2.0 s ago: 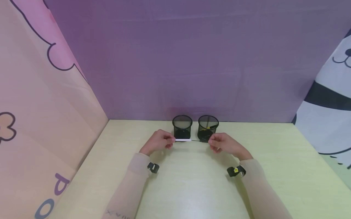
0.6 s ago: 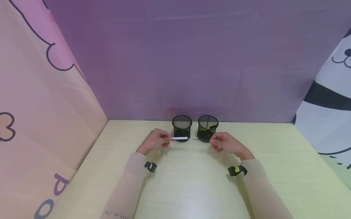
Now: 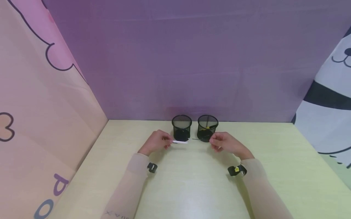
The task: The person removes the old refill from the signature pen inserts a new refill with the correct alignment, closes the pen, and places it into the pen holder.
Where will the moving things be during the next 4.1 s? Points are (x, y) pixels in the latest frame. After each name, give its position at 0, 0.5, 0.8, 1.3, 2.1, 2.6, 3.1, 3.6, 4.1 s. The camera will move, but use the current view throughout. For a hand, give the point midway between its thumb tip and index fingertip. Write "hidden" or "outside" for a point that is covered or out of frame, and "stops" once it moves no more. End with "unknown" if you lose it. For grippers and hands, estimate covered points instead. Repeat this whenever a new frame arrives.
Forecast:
white pen barrel: (179, 142) (177, 147) (178, 147) (178, 148) (180, 151) stops
left hand: (173, 142) (173, 146) (173, 147) (173, 149) (176, 153) (176, 152) (177, 149) (183, 142) (185, 141)

